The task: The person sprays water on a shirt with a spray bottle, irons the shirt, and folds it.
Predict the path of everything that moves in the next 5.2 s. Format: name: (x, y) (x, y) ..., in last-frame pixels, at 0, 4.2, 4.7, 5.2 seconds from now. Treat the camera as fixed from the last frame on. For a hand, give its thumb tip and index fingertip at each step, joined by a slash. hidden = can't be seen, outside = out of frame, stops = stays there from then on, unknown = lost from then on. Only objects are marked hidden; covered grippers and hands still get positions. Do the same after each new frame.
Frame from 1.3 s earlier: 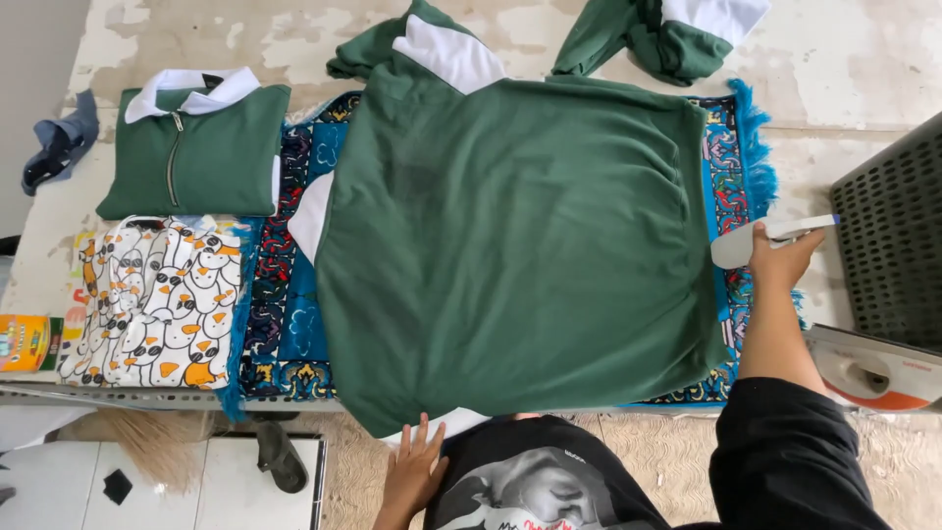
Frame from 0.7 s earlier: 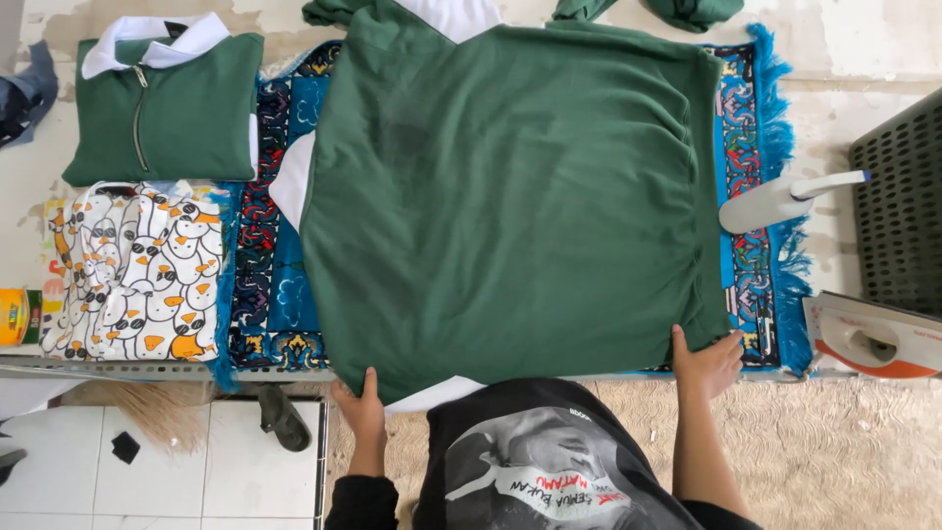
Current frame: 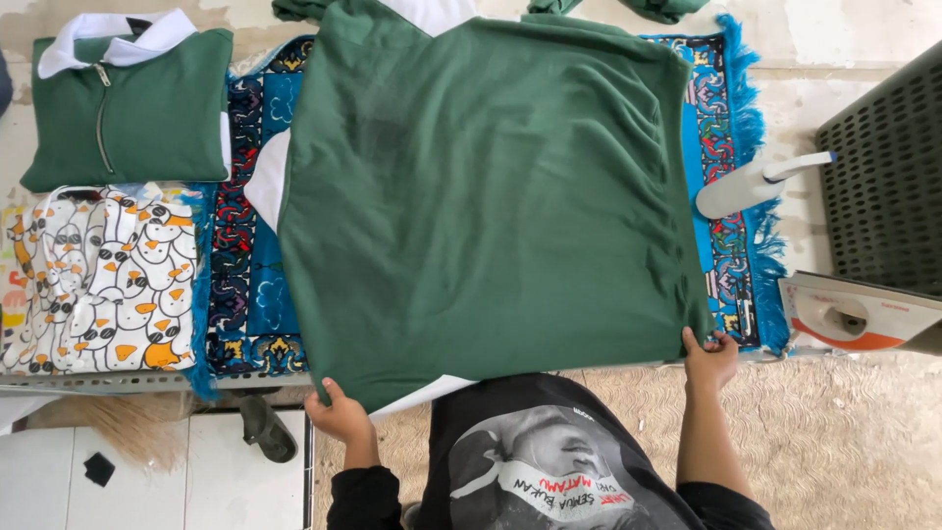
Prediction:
white spray bottle: (746, 185) (705, 316) (760, 196) (753, 202)
right hand: (687, 330)/(714, 335) (703, 308)/(721, 280) (760, 181)/(817, 176) (839, 330)/(875, 342)

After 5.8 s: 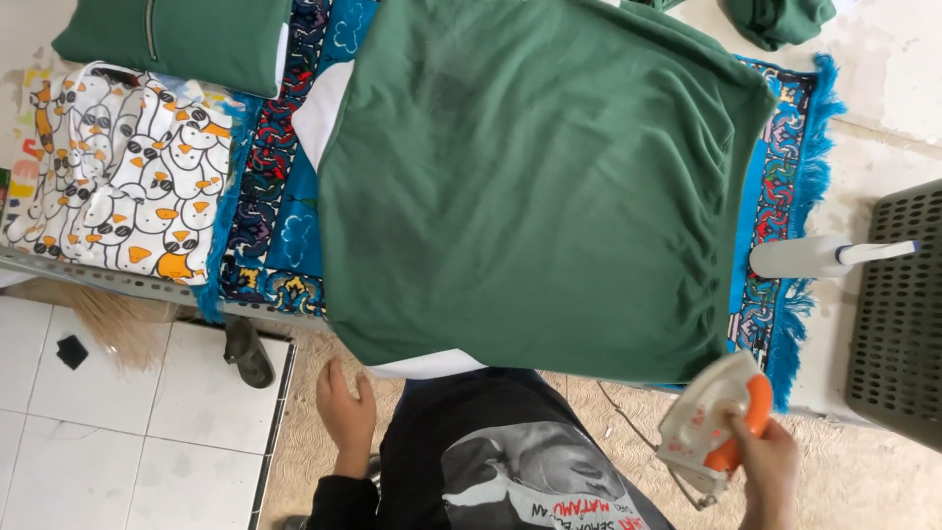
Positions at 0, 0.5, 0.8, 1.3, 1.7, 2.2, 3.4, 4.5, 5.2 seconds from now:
white iron with orange handle: (714, 423) (521, 306) (531, 242) (524, 320) (634, 243) (565, 314) (694, 256) (415, 289) (387, 276)
left hand: (362, 375)/(340, 354) (438, 348)/(447, 302) (426, 354)/(441, 310) (447, 356)/(467, 311) (454, 359)/(485, 319) (503, 334)/(504, 294) (503, 335)/(508, 296) (350, 306)/(348, 306) (341, 307)/(346, 311)
right hand: (728, 410)/(736, 429) (533, 325)/(545, 299) (543, 257)/(558, 238) (547, 342)/(556, 321) (644, 250)/(662, 243) (575, 338)/(588, 322) (697, 256)/(710, 259) (451, 296)/(432, 276) (423, 276)/(406, 259)

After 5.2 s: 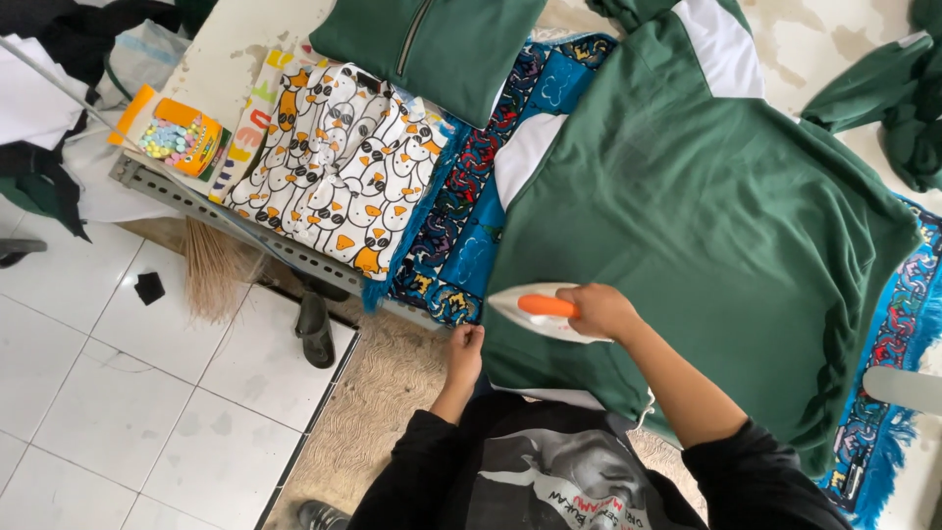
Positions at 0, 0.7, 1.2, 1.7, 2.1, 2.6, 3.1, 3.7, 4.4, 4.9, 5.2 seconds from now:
white iron with orange handle: (546, 311) (569, 309) (568, 321) (565, 308) (596, 257) (572, 299) (561, 328) (552, 319) (557, 314) (570, 341) (597, 281)
left hand: (480, 325)/(479, 329) (476, 327)/(476, 331) (497, 302)/(498, 275) (493, 308)/(492, 270) (490, 309)/(491, 272) (489, 309)/(493, 272) (487, 310)/(492, 273) (488, 310)/(491, 271) (487, 311)/(499, 266) stops
right hand: (573, 318)/(557, 297) (591, 316)/(591, 301) (593, 333)/(585, 314) (587, 324)/(585, 305) (606, 273)/(615, 259) (596, 314)/(597, 296) (588, 342)/(581, 323) (576, 330)/(574, 315) (582, 331)/(580, 318) (594, 356)/(592, 340) (609, 299)/(618, 285)

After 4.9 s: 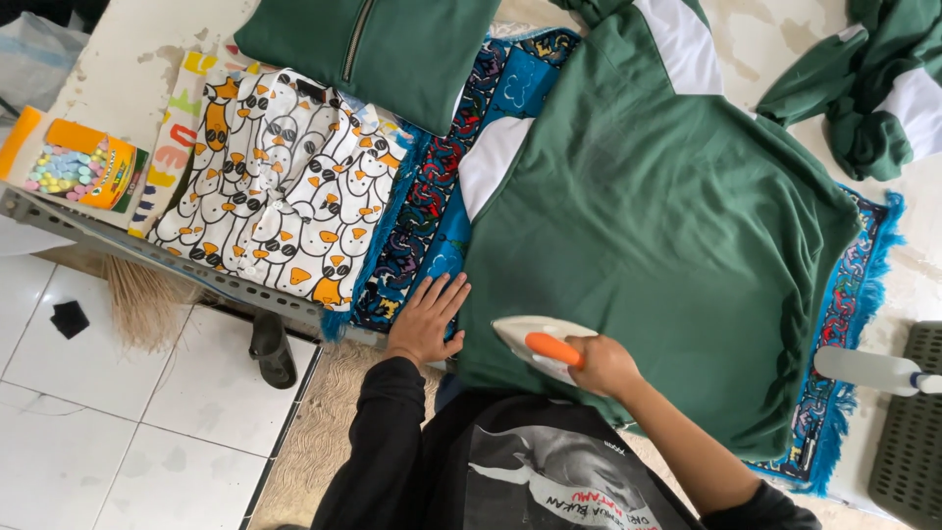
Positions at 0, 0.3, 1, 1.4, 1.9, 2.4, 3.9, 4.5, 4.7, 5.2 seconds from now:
white iron with orange handle: (548, 349) (570, 286) (582, 265) (543, 336) (543, 318) (562, 263) (547, 347) (548, 323) (546, 306) (527, 298)
right hand: (573, 364)/(569, 346) (584, 304)/(592, 288) (589, 279)/(598, 266) (573, 351)/(564, 330) (567, 339)/(561, 318) (569, 278)/(574, 262) (572, 362)/(568, 344) (571, 340)/(569, 325) (569, 322)/(569, 305) (553, 311)/(548, 297)

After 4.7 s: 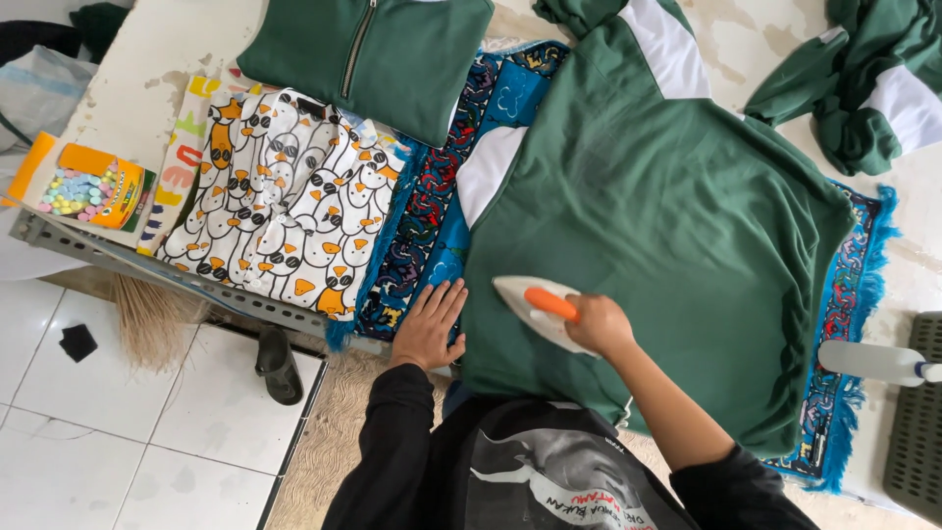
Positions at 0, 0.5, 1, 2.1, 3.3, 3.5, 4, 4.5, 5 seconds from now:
white iron with orange handle: (546, 309) (527, 302) (526, 325) (530, 308) (527, 322) (529, 298) (535, 283) (561, 336) (533, 264)
left hand: (462, 334)/(469, 287) (462, 333)/(464, 284) (465, 329)/(465, 284) (461, 293)/(461, 270) (493, 230)/(463, 204) (475, 221)/(436, 190) (476, 330)/(461, 297) (463, 347)/(447, 349) (464, 350)/(446, 351)
right hand: (570, 324)/(569, 308) (554, 314)/(548, 301) (556, 340)/(545, 324) (551, 327)/(546, 310) (549, 343)/(544, 327) (553, 313)/(550, 296) (566, 288)/(548, 278) (559, 354)/(562, 332) (530, 278)/(522, 254)

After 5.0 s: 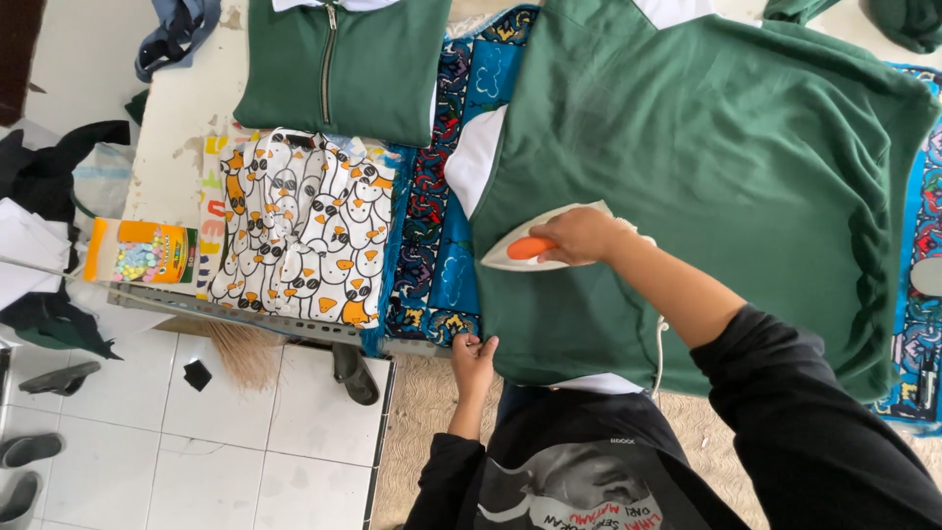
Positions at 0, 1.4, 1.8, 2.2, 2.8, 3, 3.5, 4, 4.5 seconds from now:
white iron with orange handle: (543, 243) (646, 330) (698, 239) (631, 296) (600, 317) (577, 265) (561, 275) (537, 241) (556, 292)
left hand: (495, 338)/(478, 341) (487, 339)/(480, 349) (484, 340)/(476, 349) (519, 314)/(518, 281) (495, 315)/(483, 271) (494, 317)/(479, 272) (489, 319)/(476, 273) (487, 325)/(469, 274) (490, 334)/(478, 275)
right hand: (542, 258)/(532, 234) (633, 337)/(656, 332) (698, 219)/(709, 236) (628, 287)/(651, 289) (591, 323)/(616, 321) (568, 267)/(595, 263) (557, 294)/(581, 280) (529, 249)/(553, 245) (548, 313)/(573, 307)

